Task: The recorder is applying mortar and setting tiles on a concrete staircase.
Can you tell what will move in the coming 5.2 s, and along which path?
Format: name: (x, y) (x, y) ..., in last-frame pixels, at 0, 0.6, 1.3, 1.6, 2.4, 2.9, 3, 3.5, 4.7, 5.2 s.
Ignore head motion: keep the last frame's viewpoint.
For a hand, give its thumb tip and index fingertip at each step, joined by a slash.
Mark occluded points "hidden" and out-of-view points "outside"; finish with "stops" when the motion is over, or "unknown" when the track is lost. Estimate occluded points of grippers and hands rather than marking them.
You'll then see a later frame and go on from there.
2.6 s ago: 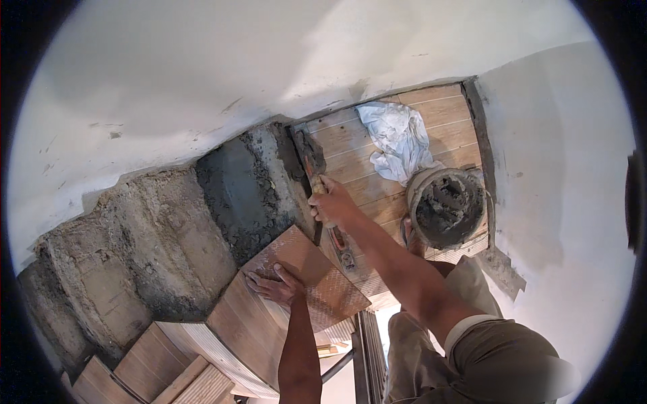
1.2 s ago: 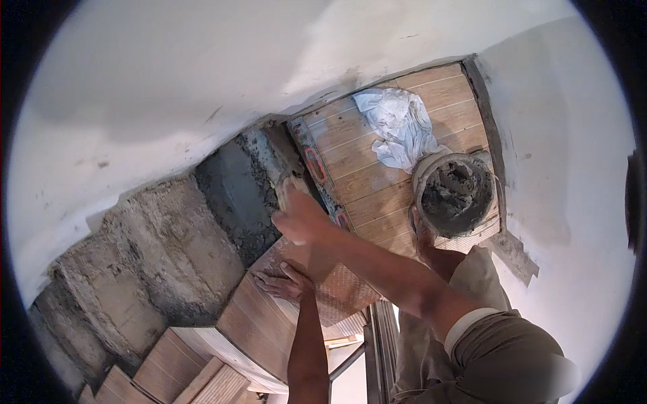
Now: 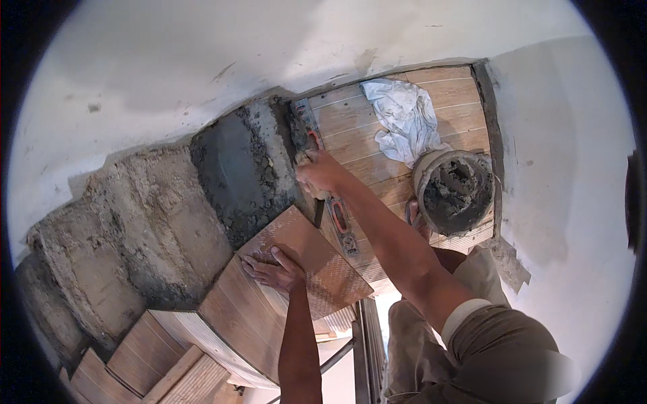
steel trowel with wooden handle: (304, 151) (263, 184) (257, 163) (289, 186) (307, 203) (305, 205) (313, 181) (318, 202) (427, 186) (467, 209)
right hand: (287, 184)/(288, 177) (241, 206)/(264, 183) (232, 180)/(260, 163) (258, 232)/(273, 200) (304, 245)/(309, 211) (301, 248)/(305, 216) (309, 216)/(311, 188) (323, 236)/(319, 221) (446, 236)/(442, 208) (469, 230)/(470, 228)

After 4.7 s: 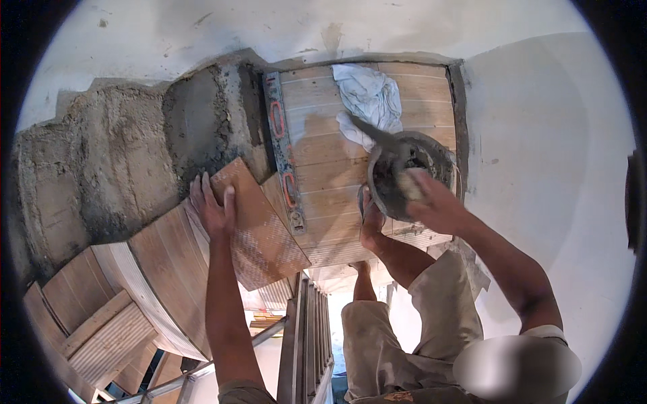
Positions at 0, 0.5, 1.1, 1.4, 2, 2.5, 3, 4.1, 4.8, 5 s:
steel trowel with wooden handle: (389, 149) (435, 196) (401, 188) (405, 188) (286, 163) (251, 195) (296, 155) (259, 201) (286, 141) (239, 163)
left hand: (230, 188)/(206, 176) (229, 199)/(212, 197) (245, 214)/(216, 202) (245, 219)/(214, 206) (251, 218)/(216, 205) (252, 219)/(218, 205) (249, 221)/(214, 206) (250, 219)/(216, 205) (257, 215)/(222, 200) (245, 225)/(210, 212)
right hand: (405, 204)/(404, 177) (434, 218)/(436, 217) (400, 216)/(400, 210) (417, 226)/(411, 214) (292, 187)/(297, 194) (240, 198)/(249, 201) (297, 188)/(295, 188) (243, 205)/(249, 208) (274, 173)/(277, 165) (214, 172)/(223, 174)

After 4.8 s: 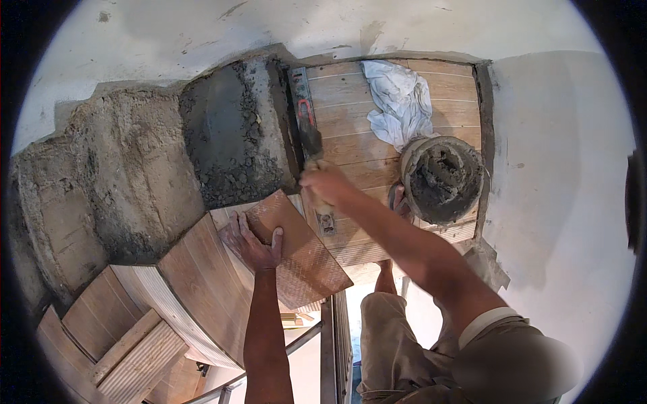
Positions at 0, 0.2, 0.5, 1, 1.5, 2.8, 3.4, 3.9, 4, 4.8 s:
steel trowel with wooden handle: (313, 149) (262, 171) (238, 209) (316, 144) (299, 186) (456, 203) (434, 180) (439, 206) (430, 204) (307, 171)
left hand: (284, 227)/(246, 213) (271, 238)/(233, 225) (254, 229)/(238, 224) (273, 233)/(236, 221) stops
right hand: (302, 183)/(304, 175) (235, 183)/(244, 184) (220, 225)/(245, 207) (320, 178)/(318, 171) (309, 227)/(312, 206) (467, 240)/(471, 223) (452, 198)/(453, 193) (455, 223)/(456, 212) (458, 233)/(460, 219) (321, 194)/(325, 179)

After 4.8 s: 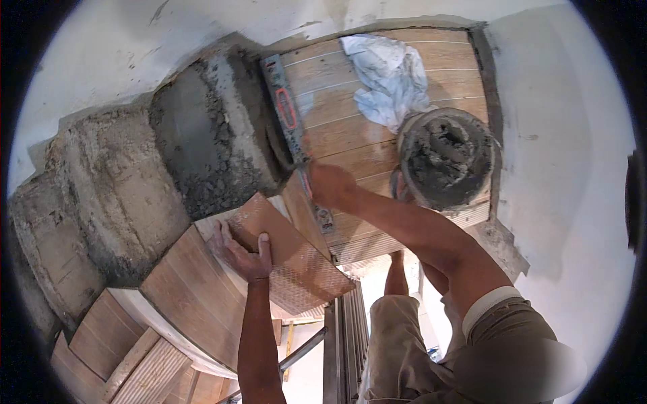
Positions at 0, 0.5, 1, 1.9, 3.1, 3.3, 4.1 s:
steel trowel with wooden handle: (298, 162) (282, 92) (310, 175) (288, 180) (450, 168) (451, 165) (443, 186)
left hand: (264, 235)/(228, 224) (265, 236)/(226, 224) (265, 235)/(226, 225) (266, 235)/(225, 225) (414, 166)/(384, 143) (416, 173)/(390, 148) (419, 174)/(393, 151)
right hand: (316, 186)/(320, 168) (317, 117)/(320, 99) (354, 186)/(348, 165) (353, 208)/(358, 195) (474, 187)/(473, 184) (463, 195)/(466, 191) (447, 215)/(451, 210)

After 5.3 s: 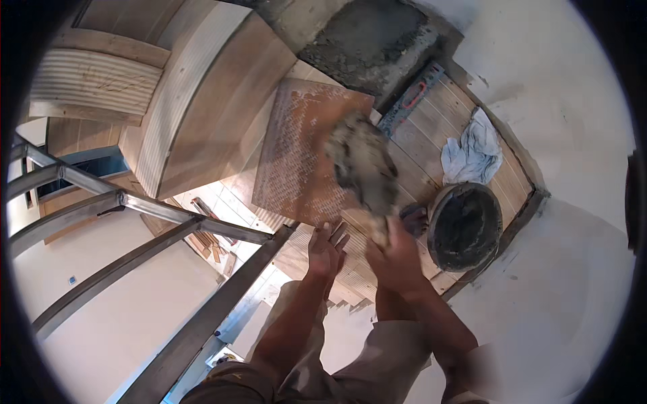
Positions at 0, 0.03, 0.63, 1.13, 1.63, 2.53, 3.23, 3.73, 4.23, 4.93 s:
steel trowel with wooden handle: (366, 174) (354, 164) (326, 136) (333, 140) (325, 122) (351, 159) (369, 147) (359, 155) (351, 138) (379, 138)
cut tile with textured terracotta back: (310, 154) (310, 154) (311, 150) (316, 151) (317, 153) (321, 157) stops
left hand: (326, 228)/(330, 220) (324, 224)/(329, 216) (327, 215)/(333, 211) (314, 212)/(317, 204) (316, 213)/(319, 205) (309, 218)/(313, 209) (310, 214)/(316, 207) stops
right hand: (377, 249)/(388, 232) (364, 237)/(375, 217) (335, 194)/(346, 165) (363, 178)/(377, 164) (342, 142)/(358, 137) (373, 191)/(390, 181) (385, 174)/(396, 170) (379, 200)/(397, 191) (364, 171)/(376, 166) (404, 175)/(418, 160)

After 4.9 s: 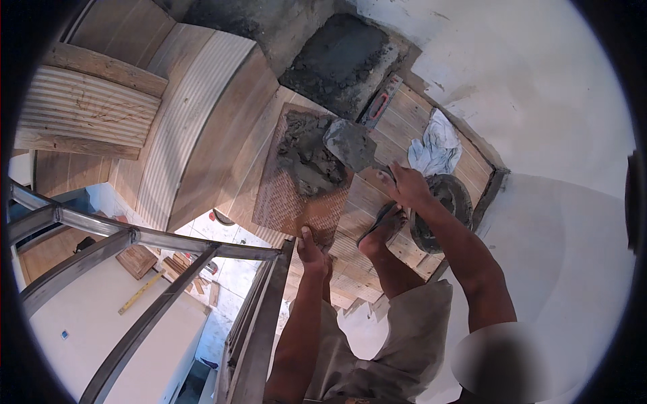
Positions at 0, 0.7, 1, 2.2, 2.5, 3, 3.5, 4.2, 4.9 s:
steel trowel with wooden handle: (357, 150) (400, 187) (352, 147) (349, 181) (348, 166) (331, 147) (326, 200) (316, 160) (335, 146)
right hand: (383, 179)/(392, 164) (394, 193)/(402, 181) (361, 171)/(368, 163) (363, 199)/(373, 216) (368, 184)/(373, 202) (345, 152)/(354, 170) (351, 216)/(359, 207) (336, 174)/(347, 169) (353, 162)/(360, 164)

